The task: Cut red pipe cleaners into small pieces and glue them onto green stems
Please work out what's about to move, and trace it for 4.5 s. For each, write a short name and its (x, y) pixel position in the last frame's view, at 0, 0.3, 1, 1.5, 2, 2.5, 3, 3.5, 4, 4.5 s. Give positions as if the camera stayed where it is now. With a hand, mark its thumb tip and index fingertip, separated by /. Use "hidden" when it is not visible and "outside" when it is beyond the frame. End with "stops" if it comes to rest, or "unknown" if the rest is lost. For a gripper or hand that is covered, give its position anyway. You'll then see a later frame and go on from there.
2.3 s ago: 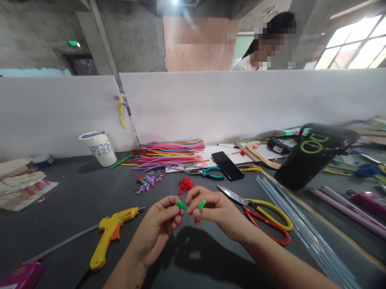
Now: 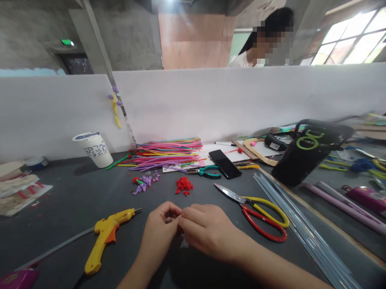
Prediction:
green pipe cleaner: (177, 212) (176, 212) (182, 212) (178, 216) (181, 229) (181, 222) (182, 228) (185, 218) (171, 208) (184, 220)
left hand: (182, 221)/(182, 218) (178, 207)/(174, 206) (180, 214)/(188, 214) (178, 210)/(178, 211) (183, 221)/(184, 216) (180, 218)/(183, 217) (189, 214)/(187, 216) (186, 217)/(186, 213) (183, 208)/(181, 206) (184, 219)/(184, 218)
right hand: (183, 229)/(184, 234) (180, 235)/(180, 242) (187, 213)/(186, 218) (188, 213)/(185, 217) (197, 223)/(196, 229) (199, 217)/(197, 223) (195, 221)/(193, 225) (197, 223)/(195, 228) (186, 216)/(186, 220) (194, 225)/(193, 231)

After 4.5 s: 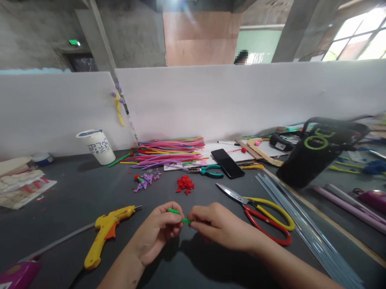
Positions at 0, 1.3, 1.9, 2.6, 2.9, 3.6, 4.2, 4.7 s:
green pipe cleaner: (183, 218) (191, 225) (185, 216) hidden hidden (191, 230) (194, 228) (190, 221)
left hand: (183, 218)/(183, 217) (189, 226)/(185, 232) (185, 220)/(191, 217) (182, 228)/(189, 230) (180, 229)/(184, 236) (188, 232)/(191, 238) (197, 228)/(191, 238) (191, 226)/(191, 224)
right hand: (193, 224)/(192, 230) (199, 224)/(198, 228) (194, 218)/(195, 223) (192, 226)/(197, 233) (192, 230)/(194, 236) (196, 231)/(197, 238) (198, 227)/(202, 234) (196, 222)/(195, 229)

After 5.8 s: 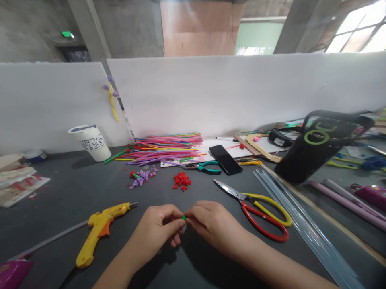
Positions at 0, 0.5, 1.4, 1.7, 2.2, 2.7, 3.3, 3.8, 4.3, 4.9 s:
green pipe cleaner: (184, 218) (186, 232) (184, 249) (175, 239) (176, 242) (174, 242) (172, 233) (188, 212) (189, 212) (187, 207)
left hand: (186, 221)/(186, 225) (186, 213)/(191, 215) (188, 219)/(186, 230) (186, 215)/(190, 225) (186, 218)/(188, 230) (188, 216)/(190, 225) (188, 213)/(188, 224) (190, 216)/(191, 231) (189, 218)/(186, 239) (182, 209)/(184, 223)
right hand: (188, 217)/(187, 223) (189, 208)/(191, 216) (191, 214)/(191, 227) (190, 207)/(191, 212) (189, 218)/(188, 220) (188, 210)/(189, 215) (189, 215)/(186, 210) (187, 215)/(188, 215) (186, 217)/(189, 218) (192, 212)/(184, 202)

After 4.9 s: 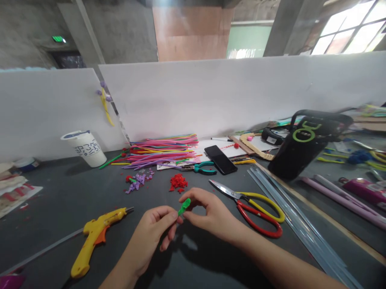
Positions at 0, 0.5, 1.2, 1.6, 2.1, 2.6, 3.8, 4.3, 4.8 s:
green pipe cleaner: (183, 209) (186, 220) (180, 217) (183, 209) (178, 205) hidden (183, 209) stops
left hand: (179, 211)/(181, 225) (185, 218)/(181, 235) (181, 213)/(184, 220) (183, 213)/(183, 220) (181, 212)/(183, 221) (179, 216)/(179, 224) (180, 212)/(180, 220) (181, 216)/(179, 226) (184, 212)/(181, 220)
right hand: (188, 214)/(180, 204) (188, 220)/(182, 223) (189, 210)/(178, 196) (188, 210)/(183, 205) (182, 213)/(179, 216) (184, 214)/(181, 220) (185, 214)/(180, 206) (186, 219)/(176, 215) (186, 215)/(178, 208)

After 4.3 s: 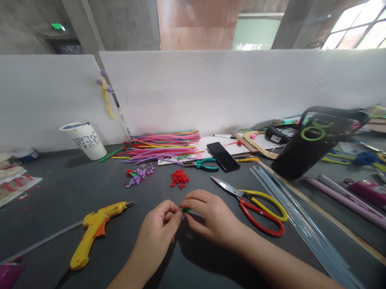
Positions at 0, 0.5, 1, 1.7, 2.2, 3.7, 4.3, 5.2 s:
green pipe cleaner: (185, 210) (184, 207) (181, 205) (170, 246) (180, 213) hidden hidden (173, 213)
left hand: (182, 212)/(180, 222) (185, 208)/(182, 216) (182, 207)/(178, 216) (184, 213)/(178, 221) (183, 210)/(184, 214) (171, 210)/(179, 204) (169, 219)/(177, 221) (174, 213)/(176, 213)
right hand: (188, 215)/(178, 211) (187, 211)/(179, 204) (187, 210)/(182, 194) (183, 217)/(173, 209) (186, 197)/(186, 198) (180, 210)/(179, 216) (179, 216)/(180, 222) (182, 212)/(180, 217)

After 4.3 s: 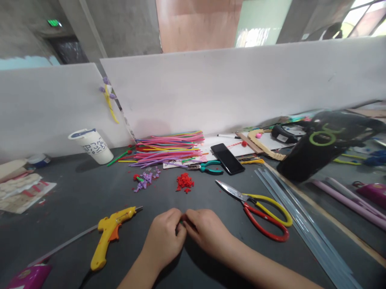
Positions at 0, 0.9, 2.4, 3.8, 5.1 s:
green pipe cleaner: hidden (181, 219) (179, 229) (181, 232) (192, 209)
left hand: (177, 225)/(185, 227) (182, 220)/(183, 220) (183, 212)/(182, 219) (189, 215)/(185, 223) (190, 222)/(185, 228)
right hand: (186, 222)/(187, 227) (189, 219)/(187, 223) (186, 214)/(184, 207) (187, 208)/(187, 216) (200, 192)/(196, 191)

